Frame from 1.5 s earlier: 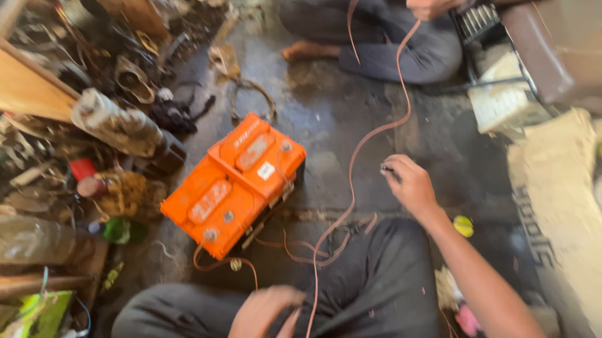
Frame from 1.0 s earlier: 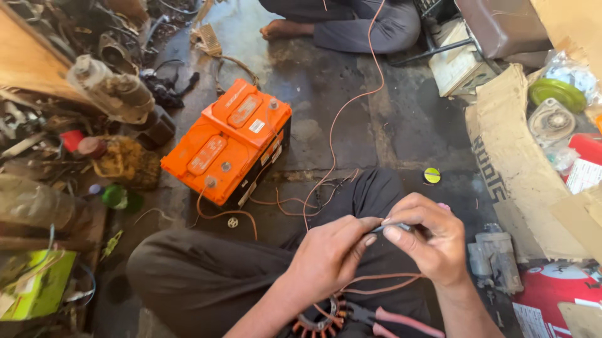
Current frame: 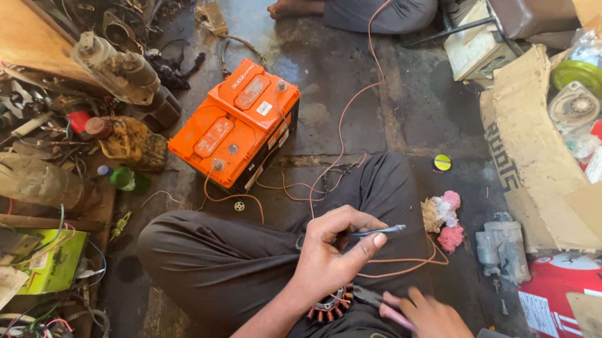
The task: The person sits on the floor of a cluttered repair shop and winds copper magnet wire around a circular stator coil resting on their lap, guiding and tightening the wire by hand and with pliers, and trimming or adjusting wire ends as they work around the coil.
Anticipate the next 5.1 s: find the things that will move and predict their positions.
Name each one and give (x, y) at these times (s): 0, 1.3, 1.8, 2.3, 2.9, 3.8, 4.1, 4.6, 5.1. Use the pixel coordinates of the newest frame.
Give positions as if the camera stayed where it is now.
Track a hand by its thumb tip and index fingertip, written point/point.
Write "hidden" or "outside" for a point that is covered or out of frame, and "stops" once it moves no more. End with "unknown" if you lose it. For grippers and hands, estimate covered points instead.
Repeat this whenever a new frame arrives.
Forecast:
pink-handled pliers: (386, 306) (407, 244) (409, 237) (396, 238) (401, 238) (404, 231) (399, 230) (396, 230) (394, 223)
thin black insulation sleeve: (356, 234) (335, 223) (323, 217) (348, 219) (354, 222) (352, 200) (364, 202) (345, 208) (337, 211)
left hand: (381, 240)/(380, 230) (394, 225)/(389, 221) (397, 234)/(391, 228) (382, 218)/(374, 218) (390, 218)/(381, 221) (354, 201)/(366, 204) (366, 206)/(363, 198) (363, 207)/(361, 202) (362, 211)/(360, 206)
right hand: (411, 322)/(402, 304) (402, 298)/(391, 267) (388, 264)/(386, 248) (389, 276)/(392, 263) (391, 284)/(389, 271) (402, 282)/(399, 268) (404, 283)/(384, 241) (402, 282)/(388, 240) (397, 271)/(386, 237)

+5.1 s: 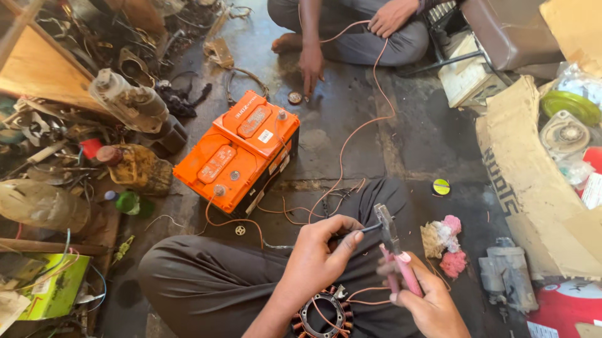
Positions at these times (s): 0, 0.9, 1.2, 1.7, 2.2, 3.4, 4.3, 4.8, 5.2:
pink-handled pliers: (393, 249) (384, 259) (383, 258) (387, 261) (392, 272) (397, 269) (391, 276) (431, 273) (428, 279)
thin black insulation sleeve: (335, 237) (339, 243) (341, 243) (345, 243) (358, 239) (352, 235) (354, 245) (359, 244) (358, 243)
left hand: (359, 236)/(358, 232) (362, 237)/(357, 233) (361, 237)/(356, 231) (367, 240)/(360, 235) (377, 240)/(369, 240) (367, 231)/(364, 232) (372, 245)/(368, 236) stops
right hand: (398, 298)/(386, 263) (385, 304)/(373, 275) (384, 304)/(373, 277) (388, 305)/(380, 285) (395, 318)/(383, 290) (400, 309)/(385, 276) (394, 331)/(385, 280) (429, 320)/(417, 275) (431, 327)/(418, 287)

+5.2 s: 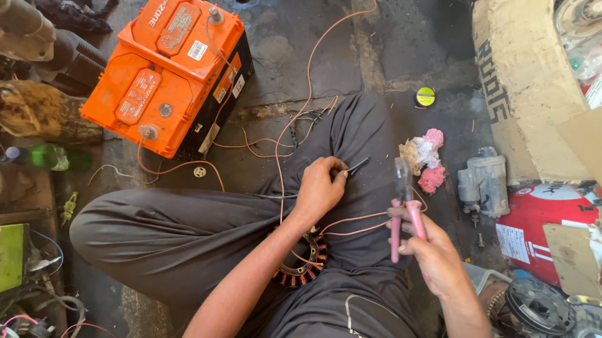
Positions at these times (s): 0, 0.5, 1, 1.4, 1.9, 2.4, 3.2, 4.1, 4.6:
pink-handled pliers: (405, 203) (399, 202) (398, 201) (398, 201) (383, 212) (390, 210) (394, 211) (391, 207) (391, 204)
thin black insulation sleeve: (333, 175) (330, 178) (328, 178) (327, 177) (327, 186) (338, 195) (340, 199) (346, 192) (347, 190)
left hand: (344, 173)/(343, 169) (346, 172)/(343, 169) (344, 173)/(341, 170) (343, 171)/(341, 168) (352, 179)/(349, 176) (364, 191)/(358, 188) (368, 193)/(363, 191) (369, 187)/(366, 186) (370, 185)/(369, 184)
right hand: (406, 247)/(395, 211) (399, 248)/(387, 212) (396, 246)/(384, 211) (396, 244)/(385, 212) (388, 266)/(373, 217) (395, 253)/(381, 222) (389, 245)/(384, 226) (384, 247)/(378, 220) (388, 244)/(387, 221)

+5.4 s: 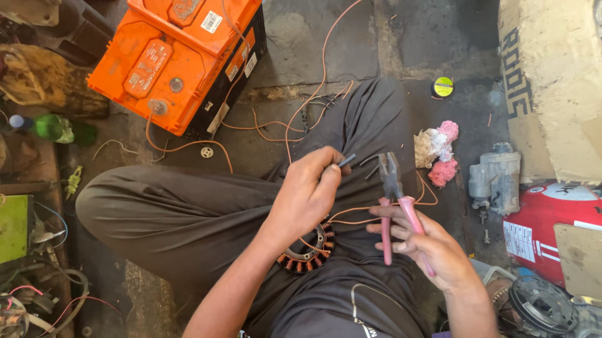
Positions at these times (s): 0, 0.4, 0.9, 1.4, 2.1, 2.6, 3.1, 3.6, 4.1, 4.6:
pink-handled pliers: (397, 201) (406, 203) (398, 207) (394, 206) (394, 206) (394, 205) (387, 203) (383, 202) (380, 195) (380, 225)
thin black insulation sleeve: (337, 166) (350, 182) (354, 190) (351, 188) (353, 189) (353, 191) (352, 199) (341, 191) (192, 212) hidden
left hand: (340, 162)/(344, 162) (365, 181)/(359, 172) (370, 189)/(368, 179) (369, 186)/(366, 178) (372, 184)/(366, 178) (373, 185)/(365, 179) (375, 196)/(367, 187) (366, 181)/(365, 183) (286, 167)/(277, 159) (60, 232)/(55, 231)
right hand: (405, 247)/(384, 206) (405, 257)/(396, 205) (400, 256)/(386, 218) (397, 253)/(382, 217) (395, 253)/(384, 225) (398, 249)/(389, 227) (377, 216)/(387, 213) (376, 222)/(374, 229) (383, 218)/(398, 206) (404, 252)/(385, 222)

